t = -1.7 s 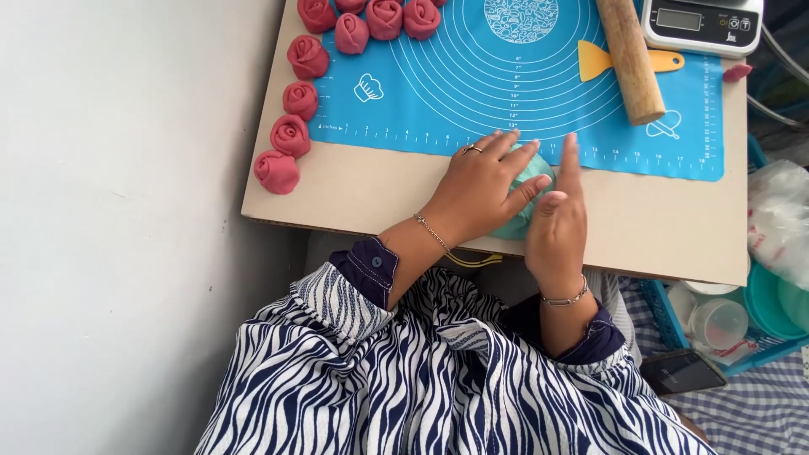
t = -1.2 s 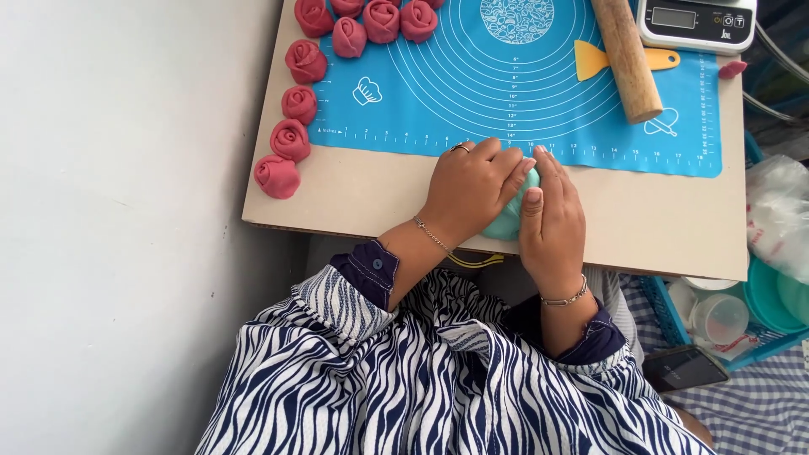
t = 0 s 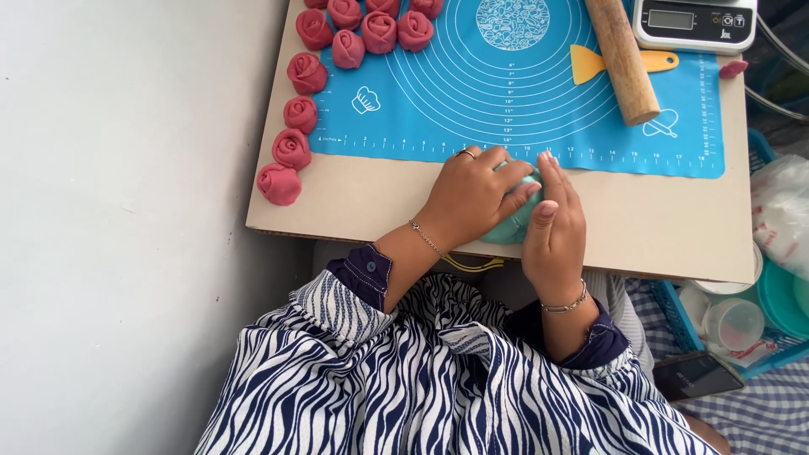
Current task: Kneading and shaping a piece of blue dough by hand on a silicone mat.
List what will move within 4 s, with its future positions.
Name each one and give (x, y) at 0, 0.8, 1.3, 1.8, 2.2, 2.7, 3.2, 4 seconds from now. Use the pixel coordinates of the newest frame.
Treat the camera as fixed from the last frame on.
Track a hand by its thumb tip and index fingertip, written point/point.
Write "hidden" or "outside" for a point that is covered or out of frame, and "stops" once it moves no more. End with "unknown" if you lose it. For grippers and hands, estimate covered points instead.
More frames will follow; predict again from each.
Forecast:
left hand: (532, 188)/(526, 170) (528, 176)/(504, 180) (537, 181)/(520, 175) stops
right hand: (548, 207)/(539, 156) (530, 197)/(535, 159) (536, 194)/(545, 159) (535, 195)/(546, 162) (535, 196)/(542, 164) (534, 198)/(540, 166) (532, 198)/(540, 165) (532, 205)/(538, 175)

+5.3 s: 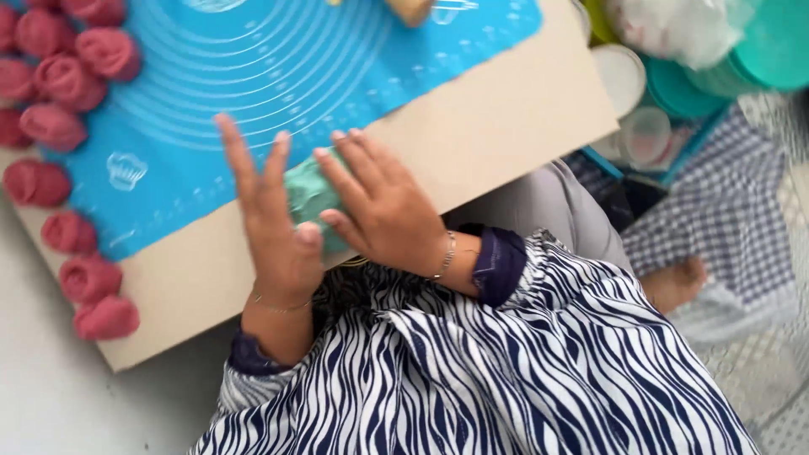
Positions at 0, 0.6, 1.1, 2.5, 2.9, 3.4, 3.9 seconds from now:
mint-blue dough lump: (316, 200) (338, 181) (333, 175) (325, 214) (339, 218) (343, 223) (321, 274)
left hand: (308, 222)/(285, 134) (328, 195)/(320, 118) (337, 180)/(322, 123) (336, 216)/(307, 185) (349, 213)/(322, 152) (335, 192)/(316, 211) (308, 243)/(300, 245)
right hand: (321, 212)/(321, 152) (334, 187)/(342, 128) (328, 190)/(334, 130) (344, 198)/(334, 152) (349, 222)/(327, 144) (347, 199)/(357, 192) (312, 255)/(339, 252)

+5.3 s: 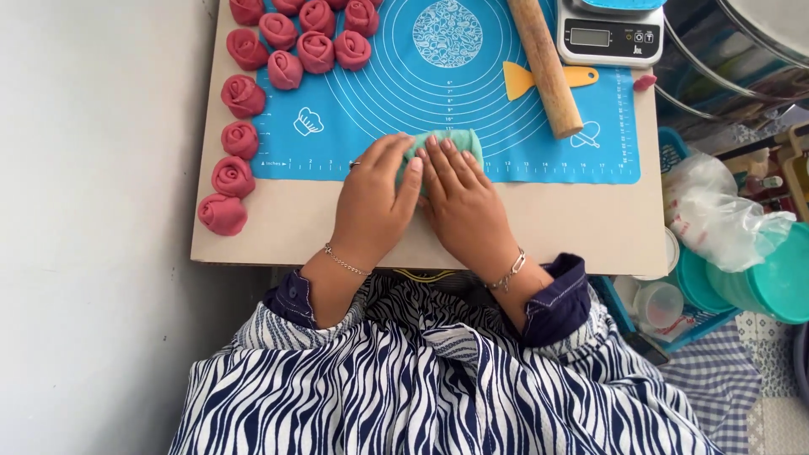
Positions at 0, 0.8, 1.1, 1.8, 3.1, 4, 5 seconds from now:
mint-blue dough lump: (442, 162) (485, 200) (472, 213) (448, 213) (481, 172) (453, 203) (491, 241)
left hand: (417, 166)/(415, 142) (510, 255)/(527, 167) (498, 267)/(513, 212) (462, 221)/(461, 196) (479, 206)/(497, 161) (436, 182)/(427, 156) (490, 297)/(508, 216)
right hand: (417, 193)/(419, 147) (608, 229)/(612, 194) (548, 202)/(547, 174) (532, 201)/(528, 181) (520, 187)/(529, 131) (439, 190)/(446, 165) (512, 256)/(545, 191)

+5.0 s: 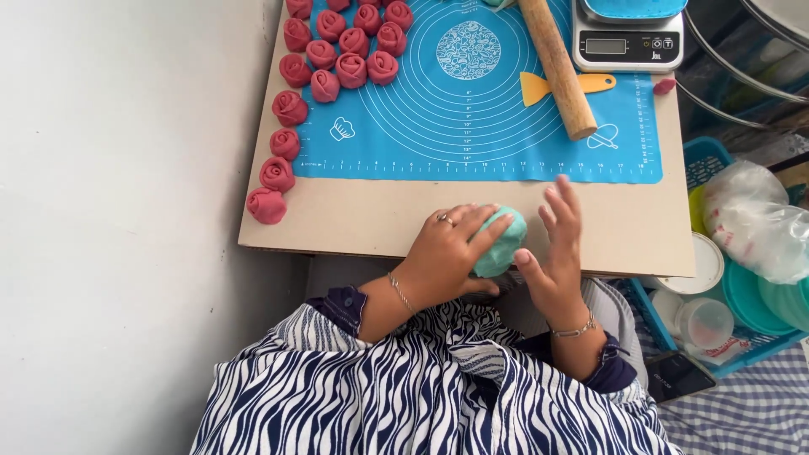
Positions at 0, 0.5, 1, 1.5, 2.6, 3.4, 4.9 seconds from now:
mint-blue dough lump: (496, 240) (469, 272) (457, 169) (447, 184) (474, 218) (499, 248) (483, 170)
left hand: (497, 297)/(511, 214) (471, 300)/(482, 291) (462, 235)/(443, 138) (459, 194)/(446, 153) (487, 168)/(470, 139) (510, 276)/(516, 230) (513, 180)/(518, 122)
right hand: (512, 252)/(546, 188) (467, 288)/(464, 241) (451, 156)/(455, 138) (422, 134)/(434, 102) (448, 232)/(452, 211) (537, 295)/(526, 250) (524, 208)/(538, 183)

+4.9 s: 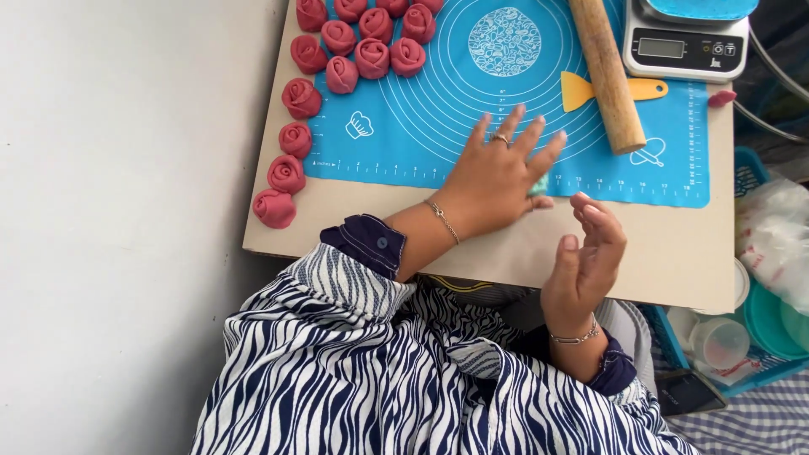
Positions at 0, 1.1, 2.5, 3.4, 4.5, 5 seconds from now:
mint-blue dough lump: (521, 185) (525, 198) (500, 244) (476, 258) (510, 219) (534, 160)
left hand: (553, 197)/(565, 135) (555, 203)/(565, 174) (536, 171)/(523, 134) (479, 297)/(500, 247) (491, 211)/(493, 164) (523, 204)/(535, 149)
right hand: (571, 237)/(588, 209) (563, 224)/(577, 183) (577, 231)/(581, 201) (568, 230)/(567, 198) (559, 231)/(569, 202) (567, 232)/(583, 196)

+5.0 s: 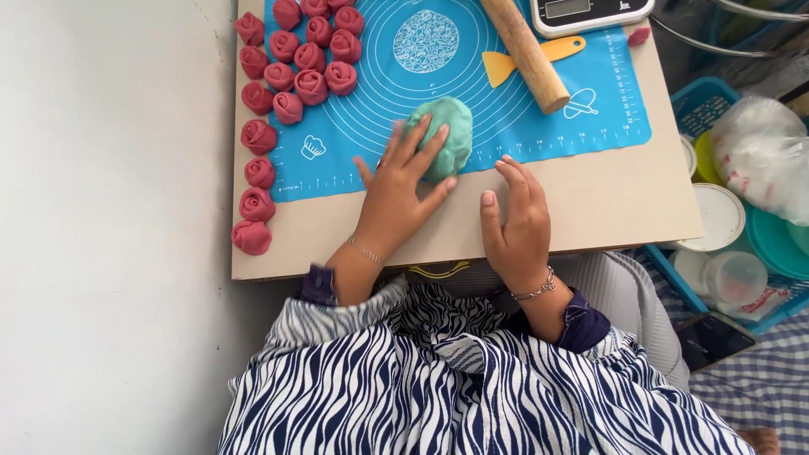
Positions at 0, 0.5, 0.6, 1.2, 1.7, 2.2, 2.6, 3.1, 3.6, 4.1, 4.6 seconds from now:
mint-blue dough lump: (439, 139) (416, 147) (413, 145) (415, 166) (441, 187) (479, 202) (459, 234) (415, 267) (444, 158) (441, 181) (432, 183)
left hand: (455, 182)/(450, 130) (365, 173)/(374, 155) (358, 176)/(364, 160) (373, 173)/(380, 166) (443, 115)/(438, 97) (518, 250)/(513, 184) (476, 252)/(489, 228) (429, 293)/(422, 273) (476, 186)/(447, 129) (468, 220)/(461, 164) (427, 182)/(432, 150)
right hand: (488, 196)/(498, 160) (377, 119)/(392, 83) (367, 105)/(384, 71) (388, 170)/(392, 132) (431, 223)/(432, 167) (550, 199)/(572, 141) (520, 177)/(509, 142) (515, 177)/(504, 149) (521, 181)/(510, 148) (484, 201)/(468, 146) (441, 219)/(428, 185)

